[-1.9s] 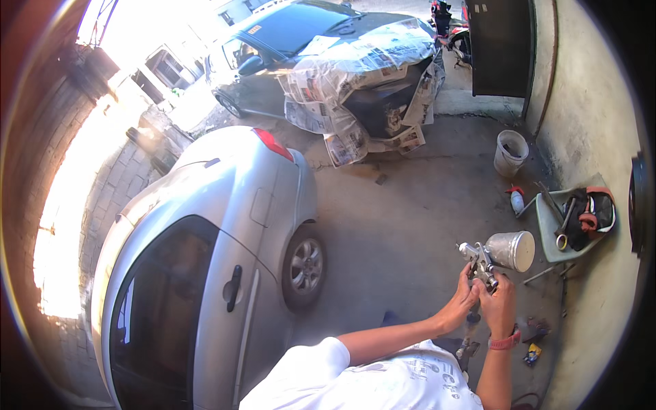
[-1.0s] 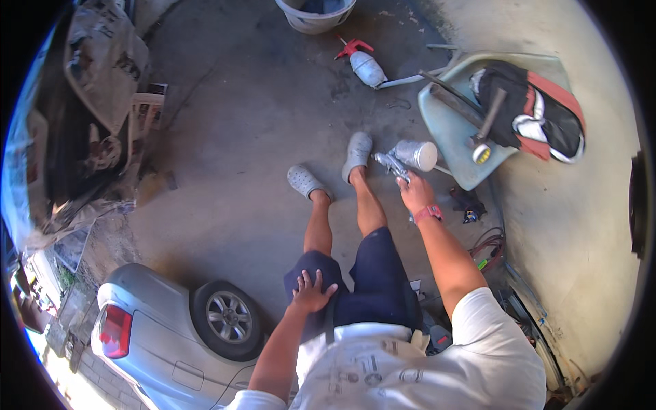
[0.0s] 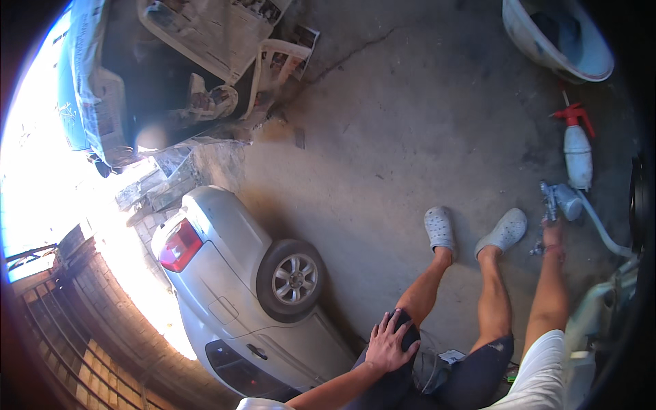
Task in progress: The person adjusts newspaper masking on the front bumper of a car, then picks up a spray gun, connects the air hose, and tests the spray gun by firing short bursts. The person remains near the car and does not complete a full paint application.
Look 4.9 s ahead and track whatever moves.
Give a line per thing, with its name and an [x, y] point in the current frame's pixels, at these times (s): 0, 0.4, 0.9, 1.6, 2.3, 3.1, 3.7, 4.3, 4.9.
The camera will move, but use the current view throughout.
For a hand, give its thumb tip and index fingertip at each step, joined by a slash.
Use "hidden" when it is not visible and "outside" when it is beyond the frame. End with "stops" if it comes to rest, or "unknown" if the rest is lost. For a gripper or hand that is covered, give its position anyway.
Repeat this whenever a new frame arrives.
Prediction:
left hand: [418, 342]/[410, 319] [430, 341]/[421, 310] [351, 225]/[361, 216] [240, 101]/[248, 99] [247, 82]/[250, 84] [240, 84]/[239, 87] stops
right hand: [546, 218]/[556, 215] [523, 288]/[540, 270] [568, 220]/[581, 189] [297, 285]/[327, 264] [356, 50]/[345, 42] [331, 66]/[324, 60] [248, 72]/[253, 68] [242, 77]/[248, 75] [242, 75]/[250, 75]

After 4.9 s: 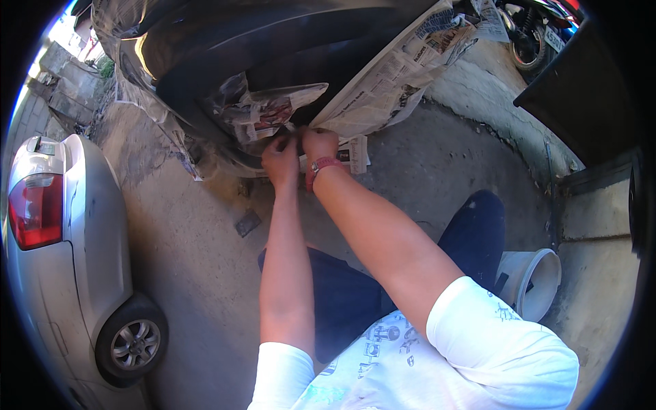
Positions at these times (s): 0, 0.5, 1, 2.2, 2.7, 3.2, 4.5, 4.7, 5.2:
long taped newspaper sheet: [395, 77] [395, 77] [395, 77] [405, 72] [399, 77] [401, 77] [401, 75] [404, 74] [415, 66]
left hand: [293, 136]/[287, 137] [282, 132]/[277, 135] [303, 140]/[299, 145] [350, 152]/[348, 152] [309, 133]/[313, 135] [307, 134]/[309, 137] [299, 134]/[292, 141] [287, 135]/[281, 138] [271, 135]/[269, 134]
right hand: [303, 129]/[303, 137] [337, 155]/[339, 157] [383, 187]/[386, 184] [353, 145]/[356, 136] [381, 156]/[383, 157] [394, 165]/[395, 166] [323, 133]/[325, 137] [350, 129]/[350, 134] [432, 130]/[436, 138]

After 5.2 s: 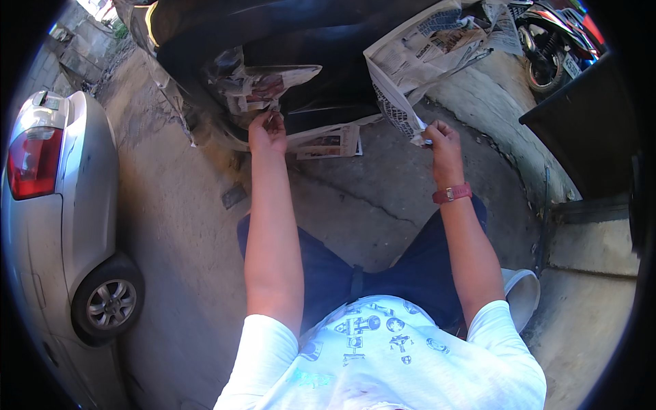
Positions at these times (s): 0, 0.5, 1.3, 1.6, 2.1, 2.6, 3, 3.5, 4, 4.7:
long taped newspaper sheet: [415, 61] [437, 87] [472, 100] [482, 109] [490, 116] [510, 87] [532, 148] [567, 262] [536, 269] [521, 243]
left hand: [266, 111]/[264, 110] [262, 109]/[257, 112] [255, 123]/[241, 123] [413, 76]/[395, 62] [517, 96]/[502, 62] [546, 161]/[539, 132] [470, 164]/[461, 132] [307, 159]/[300, 149] [297, 161]/[290, 155] [404, 192]/[399, 168]
right hand: [425, 128]/[428, 137] [483, 146]/[487, 153] [523, 184]/[525, 190] [520, 204]/[521, 209] [502, 228]/[502, 233] [512, 156]/[526, 146] [553, 207]/[555, 203] [586, 263]/[595, 265] [557, 271]/[557, 277] [535, 210]/[535, 206]

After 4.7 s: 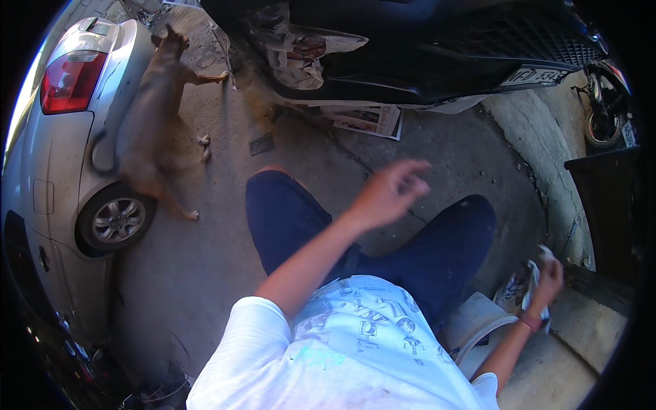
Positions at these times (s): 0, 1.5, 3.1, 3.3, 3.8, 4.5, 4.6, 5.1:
long taped newspaper sheet: [523, 287] [528, 263] stops
left hand: [423, 191]/[425, 164] [267, 142]/[268, 149] [308, 88]/[312, 94] [310, 86]/[314, 93] [315, 95]/[320, 87] [305, 83]/[320, 74] [298, 82]/[316, 70] [293, 74]/[305, 72]
right hand: [548, 261]/[549, 257] [319, 92]/[332, 87] [340, 90]/[345, 93] [337, 91]/[347, 91] [312, 80]/[338, 79] [342, 99]/[345, 93] [327, 97]/[331, 92] [317, 92]/[323, 87]

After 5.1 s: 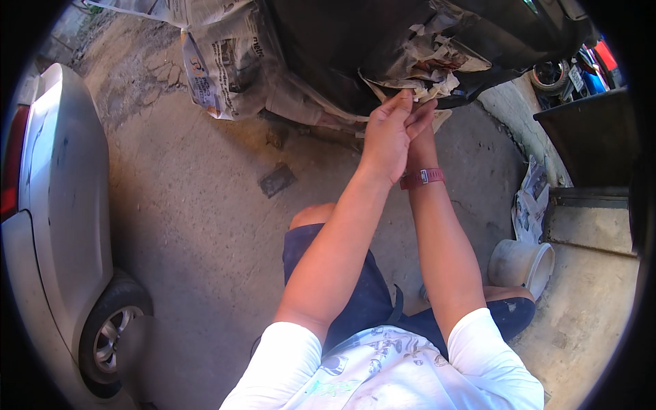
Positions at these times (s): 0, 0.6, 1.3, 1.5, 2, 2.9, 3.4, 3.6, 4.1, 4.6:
metal paint spray gun: hidden hidden hidden hidden hidden [452, 344] [447, 343] [458, 347] [517, 314] [544, 227]
left hand: [409, 93]/[419, 91] [399, 93]/[378, 92] [400, 92]/[382, 75] [392, 99]/[390, 85] [383, 45]/[392, 39] outside [360, 16]/[335, 9] [384, 26]/[359, 6] [448, 126]/[442, 112] [436, 218]/[438, 206]
right hand: [395, 109]/[393, 101] [415, 96]/[409, 86] [424, 78]/[423, 77] [418, 66]/[416, 67] [414, 84]/[403, 87] [444, 358]/[443, 362] [435, 346]/[435, 345] [445, 348]/[443, 348] [508, 317]/[507, 314] [534, 241]/[534, 234]

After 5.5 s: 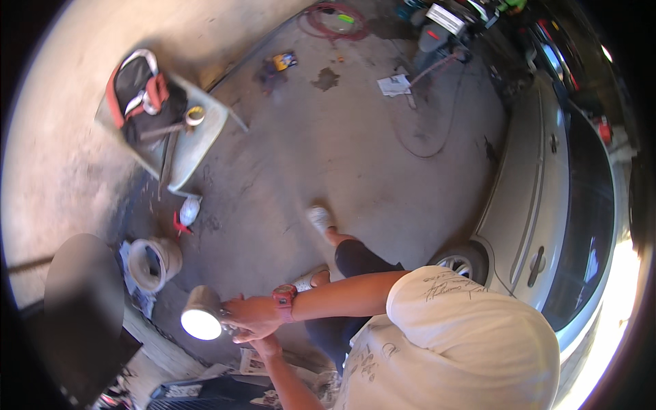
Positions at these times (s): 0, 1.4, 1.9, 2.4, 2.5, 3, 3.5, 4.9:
metal paint spray gun: [210, 316] [390, 111] [431, 141] [423, 164] [424, 168] [432, 177] [447, 153] [464, 155]
red air hose: [410, 92] [410, 92] [410, 92] [436, 80] [432, 76] [439, 69] [429, 65] [422, 80]
left hand: [245, 322]/[242, 304] [399, 97]/[398, 98] [430, 129]/[428, 131] [423, 156]/[422, 153] [423, 160]/[422, 157] [433, 166]/[429, 162] [447, 144]/[445, 139] [472, 141]/[467, 132]
right hand: [238, 333]/[221, 314] [467, 104]/[459, 99] [439, 113]/[434, 112] [428, 105]/[426, 107] [427, 107]/[424, 109] [440, 94]/[434, 94] [457, 82]/[450, 81] [458, 73]/[456, 72]

